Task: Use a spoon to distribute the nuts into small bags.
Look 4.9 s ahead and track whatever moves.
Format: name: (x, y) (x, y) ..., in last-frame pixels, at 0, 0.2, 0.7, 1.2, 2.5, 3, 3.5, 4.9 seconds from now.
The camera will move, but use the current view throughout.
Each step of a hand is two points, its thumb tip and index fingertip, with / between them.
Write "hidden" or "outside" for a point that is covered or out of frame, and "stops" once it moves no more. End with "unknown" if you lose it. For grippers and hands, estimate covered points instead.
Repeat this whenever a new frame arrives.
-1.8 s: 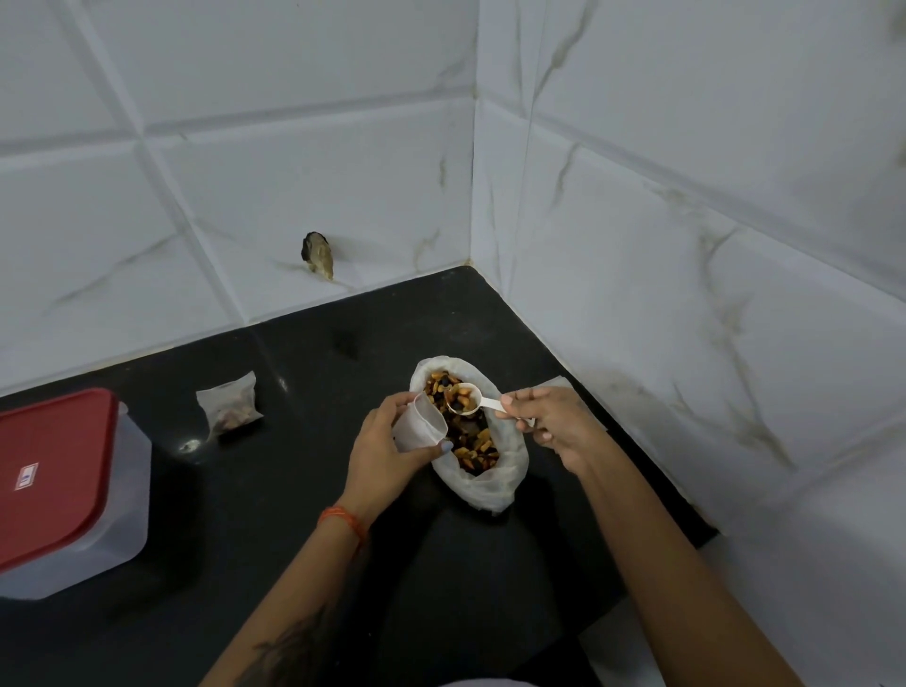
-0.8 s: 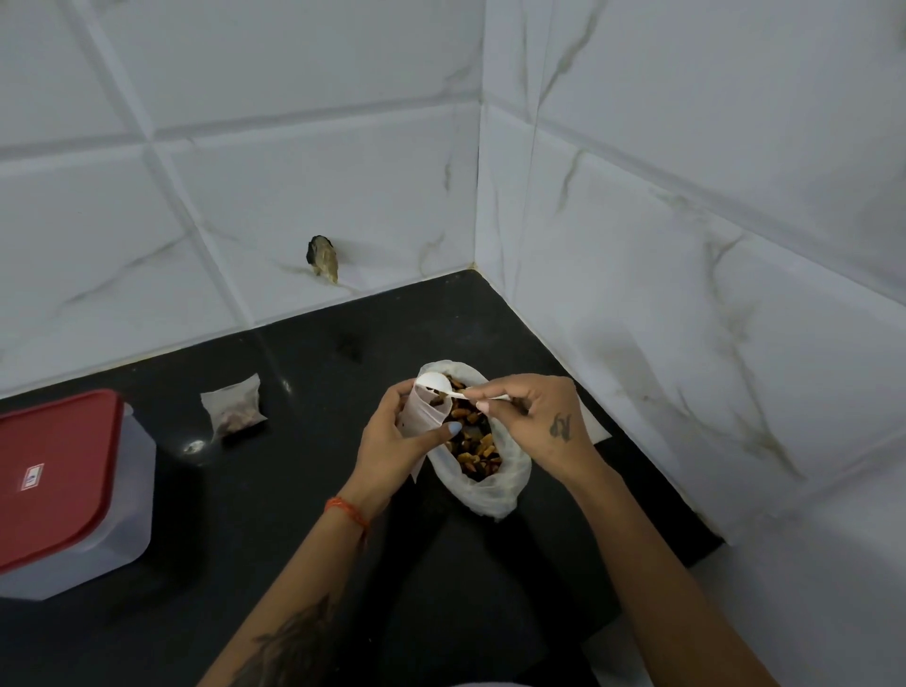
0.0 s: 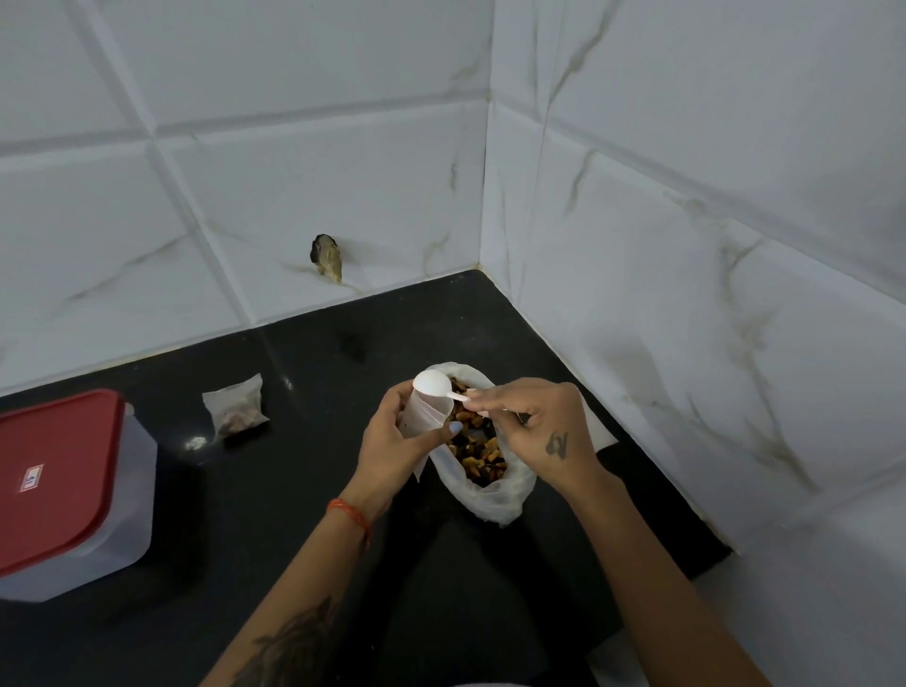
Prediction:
white plastic measuring spoon: (447, 391) (447, 397) (473, 376) (473, 422) (477, 407) (475, 408) (481, 422) (472, 431)
small translucent zip bag: (425, 416) (422, 417) (418, 414) (416, 438) (426, 448) (427, 453) stops
left hand: (462, 425)/(430, 382) (459, 425)/(430, 382) (452, 430)/(418, 386) (435, 467)/(416, 414) (446, 477)/(427, 426) (448, 479)/(429, 430) (450, 479)/(429, 431) (456, 479)/(434, 432)
right hand: (482, 399)/(467, 393) (478, 401)/(465, 395) (505, 389)/(499, 371) (499, 443)/(476, 427) (495, 415)/(480, 403) (500, 432)/(491, 419) (501, 417)/(498, 429) (498, 439)/(493, 444)

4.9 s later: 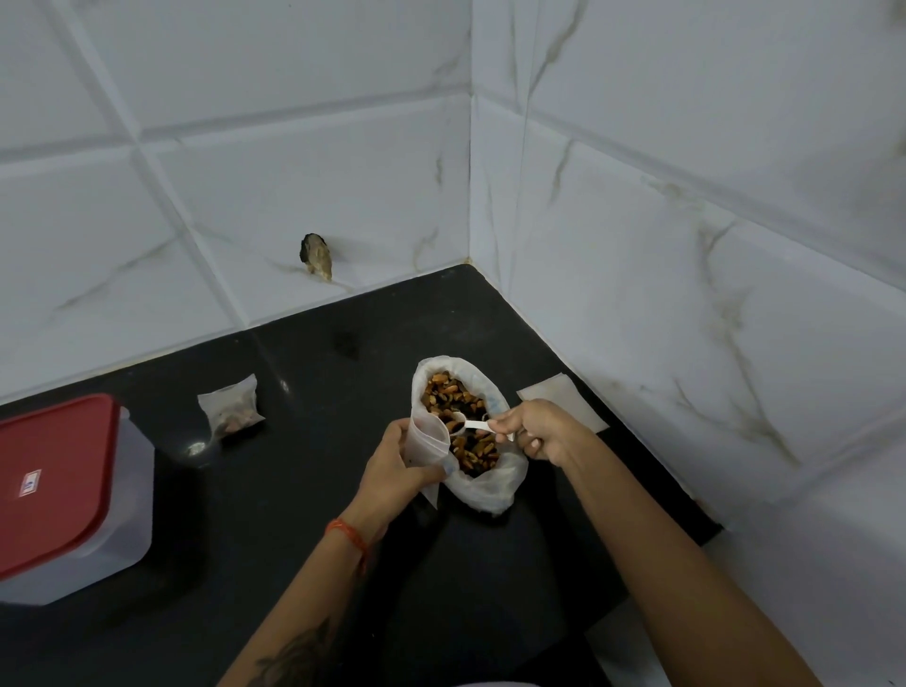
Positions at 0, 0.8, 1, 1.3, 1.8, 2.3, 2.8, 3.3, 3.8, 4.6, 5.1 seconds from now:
white plastic measuring spoon: (466, 422) (442, 398) (438, 405) (439, 400) (472, 398) (470, 418) (477, 421) (469, 420) (467, 427) (469, 414) (451, 388)
small translucent zip bag: (426, 443) (417, 416) (416, 419) (417, 417) (405, 431) (406, 441) (416, 441) (420, 439) (421, 436) (410, 436) (415, 415)
left hand: (451, 469)/(428, 424) (447, 429)/(425, 391) (446, 427)/(423, 388) (447, 427)/(421, 385) (434, 437)/(406, 402) (435, 450)/(409, 419) (444, 452)/(420, 422) (449, 449)/(426, 422) (452, 446)/(428, 417) (439, 448)/(417, 417) (444, 425)/(419, 385)
right hand: (492, 428)/(487, 433) (471, 405)/(458, 398) (470, 406)/(456, 396) (477, 402)/(462, 393) (493, 403)/(497, 402) (500, 413)/(486, 411) (495, 420)/(488, 421) (489, 427)/(483, 421) (489, 427)/(484, 425) (495, 426)/(490, 423) (484, 396)/(477, 386)

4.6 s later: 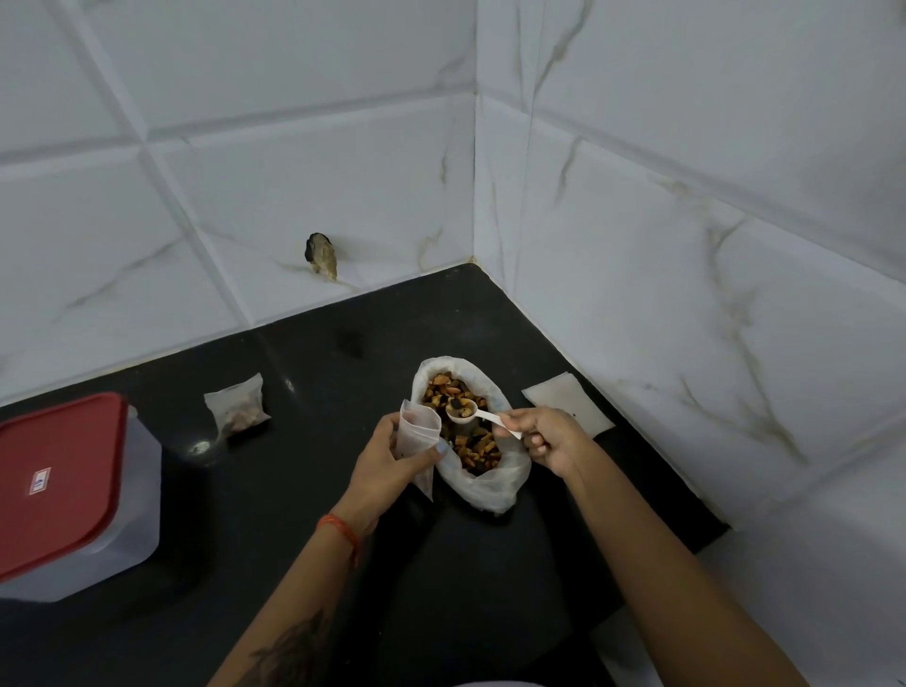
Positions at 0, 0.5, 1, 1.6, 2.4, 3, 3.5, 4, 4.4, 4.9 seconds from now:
white plastic measuring spoon: (476, 412) (460, 385) (442, 397) (490, 438) (482, 444) stops
small translucent zip bag: (416, 435) (422, 413) (421, 415) (423, 421) (432, 435) (419, 432) (413, 433) (395, 428) (363, 439) (338, 456)
left hand: (445, 447)/(422, 416) (450, 423)/(425, 384) (450, 424)/(423, 386) (457, 438)/(427, 396) (409, 414)/(415, 419) (397, 398)/(404, 404) (396, 397)/(404, 394) (366, 394)/(381, 405) (333, 404)/(348, 410) (318, 426)/(324, 418)
right hand: (501, 424)/(496, 422) (491, 395)/(483, 384) (476, 399)/(465, 387) (502, 444)/(508, 438) (442, 406)/(442, 393) (418, 397)/(414, 391) (410, 394)/(405, 393) (408, 383)/(407, 399) (372, 396)/(374, 403) (337, 411)/(330, 418)

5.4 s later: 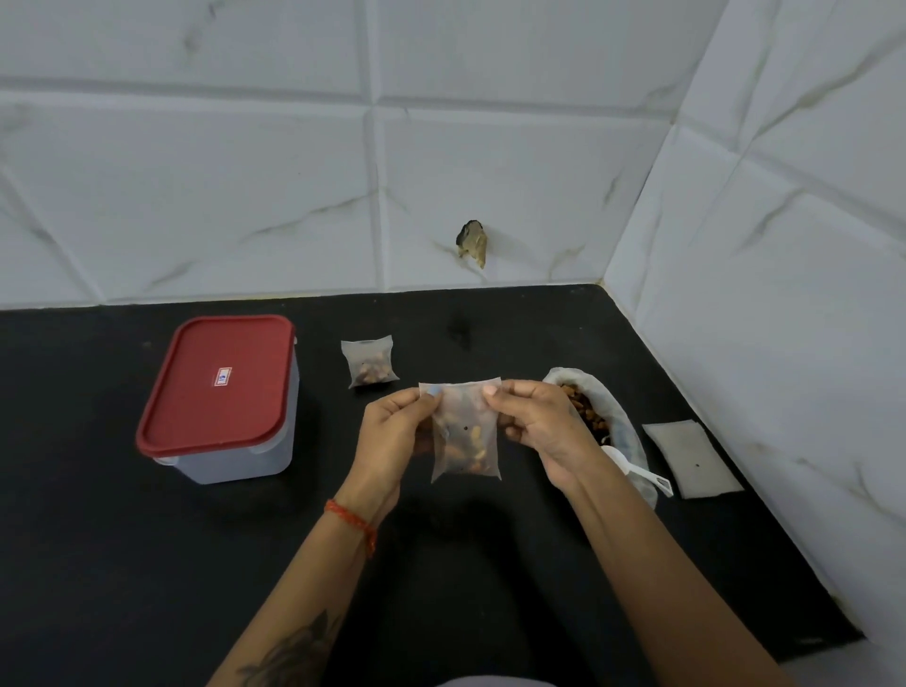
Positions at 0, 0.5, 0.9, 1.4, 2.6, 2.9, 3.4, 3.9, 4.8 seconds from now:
small translucent zip bag: (463, 429) (399, 431) (375, 373) (374, 365) (378, 375) stops
small translucent zip bag: (692, 458) (692, 458) (692, 458) (692, 458) (692, 458) (689, 445) (694, 441) (668, 399) (588, 420)
left hand: (436, 391)/(454, 396) (377, 398)/(380, 409) (342, 347)/(351, 357) (367, 372)/(358, 350) (716, 428)/(679, 391) (716, 463)/(672, 420) (719, 458)/(680, 416) (691, 408)/(635, 383) (638, 456)/(602, 384)
right hand: (480, 387)/(474, 400) (415, 398)/(410, 400) (386, 346)/(384, 348) (386, 365)/(389, 344) (728, 426)/(739, 410) (722, 472)/(724, 457) (726, 465)/(722, 452) (688, 419)/(709, 399) (609, 400)/(606, 390)

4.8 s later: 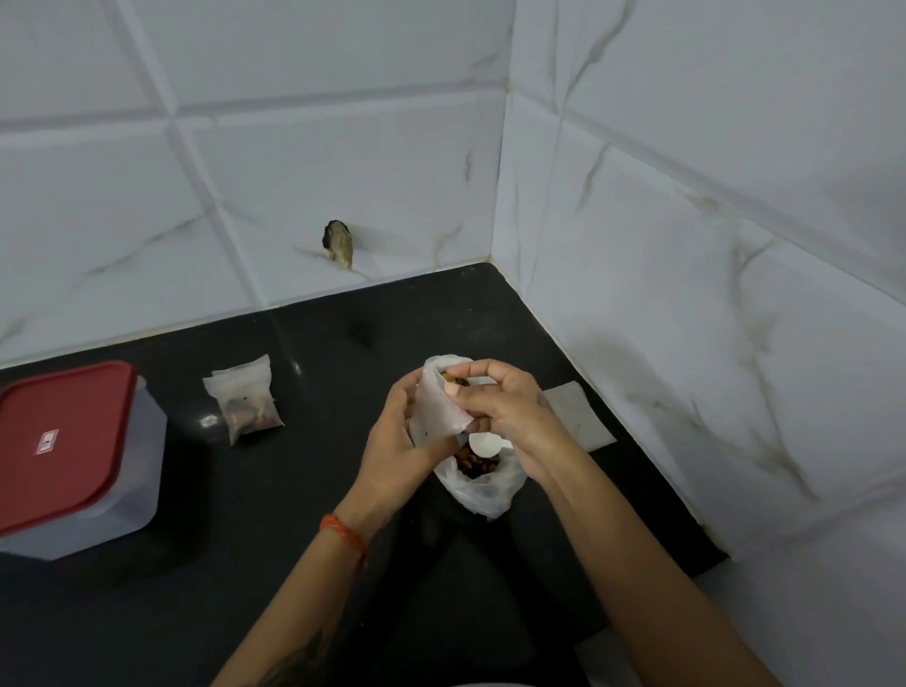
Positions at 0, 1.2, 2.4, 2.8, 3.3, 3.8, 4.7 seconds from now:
white plastic measuring spoon: (494, 445) (494, 445) (463, 410) (495, 429) (488, 437) (485, 444) (482, 438)
small translucent zip bag: (437, 409) (425, 431) (418, 445) (421, 446) stops
left hand: (474, 438)/(438, 373) (448, 458)/(432, 398) (447, 458)/(417, 417) (446, 461)/(416, 420) (452, 465)/(421, 429) (454, 462)/(425, 429) (452, 456)/(425, 423)
right hand: (444, 388)/(445, 377) (484, 410)/(488, 392) (477, 415)/(469, 410) (500, 423)/(496, 420) (500, 436)/(497, 443) (487, 446)/(491, 442) (496, 442)/(495, 442)

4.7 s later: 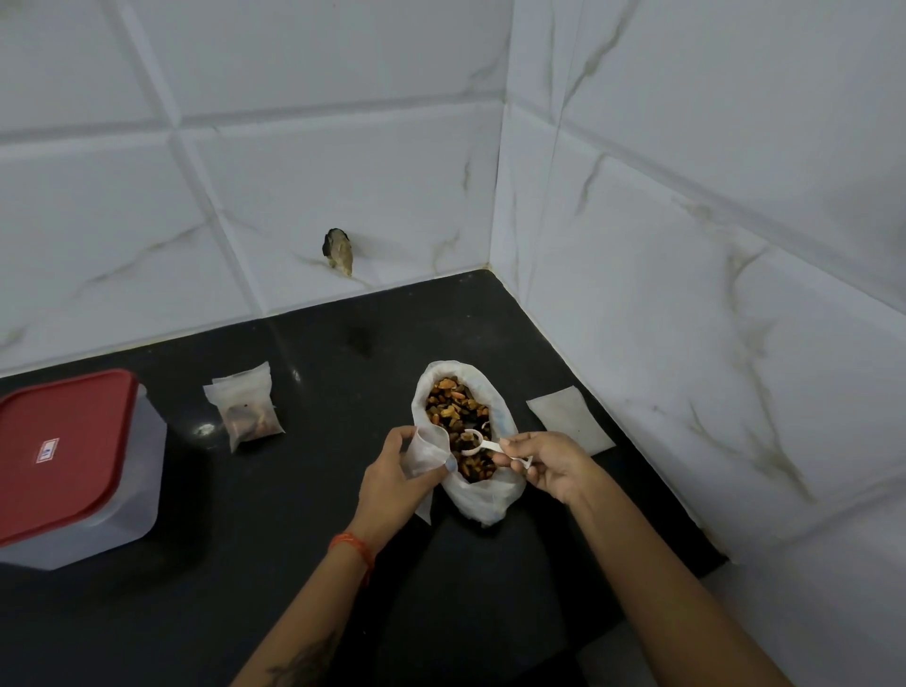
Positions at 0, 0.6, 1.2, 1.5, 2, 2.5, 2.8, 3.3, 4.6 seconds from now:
white plastic measuring spoon: (483, 443) (467, 396) (448, 408) (451, 405) (489, 420) (488, 424) (482, 436) (479, 445) (485, 409)
small translucent zip bag: (428, 453) (427, 423) (422, 425) (423, 424) (403, 438) (406, 448) (419, 456) (428, 448) (423, 436)
left hand: (454, 462)/(426, 429) (450, 436)/(425, 392) (448, 426)/(432, 390) (452, 428)/(432, 388) (429, 440)/(403, 408) (430, 453)/(404, 419) (441, 464)/(416, 431) (447, 459)/(426, 436) (451, 451)/(425, 412)
right hand: (497, 448)/(496, 447) (488, 405)/(487, 402) (481, 404)/(459, 396) (483, 404)/(463, 398) (504, 423)/(499, 414) (503, 428)/(491, 420) (492, 439)/(484, 428) (486, 444)/(482, 441) (513, 423)/(504, 416)

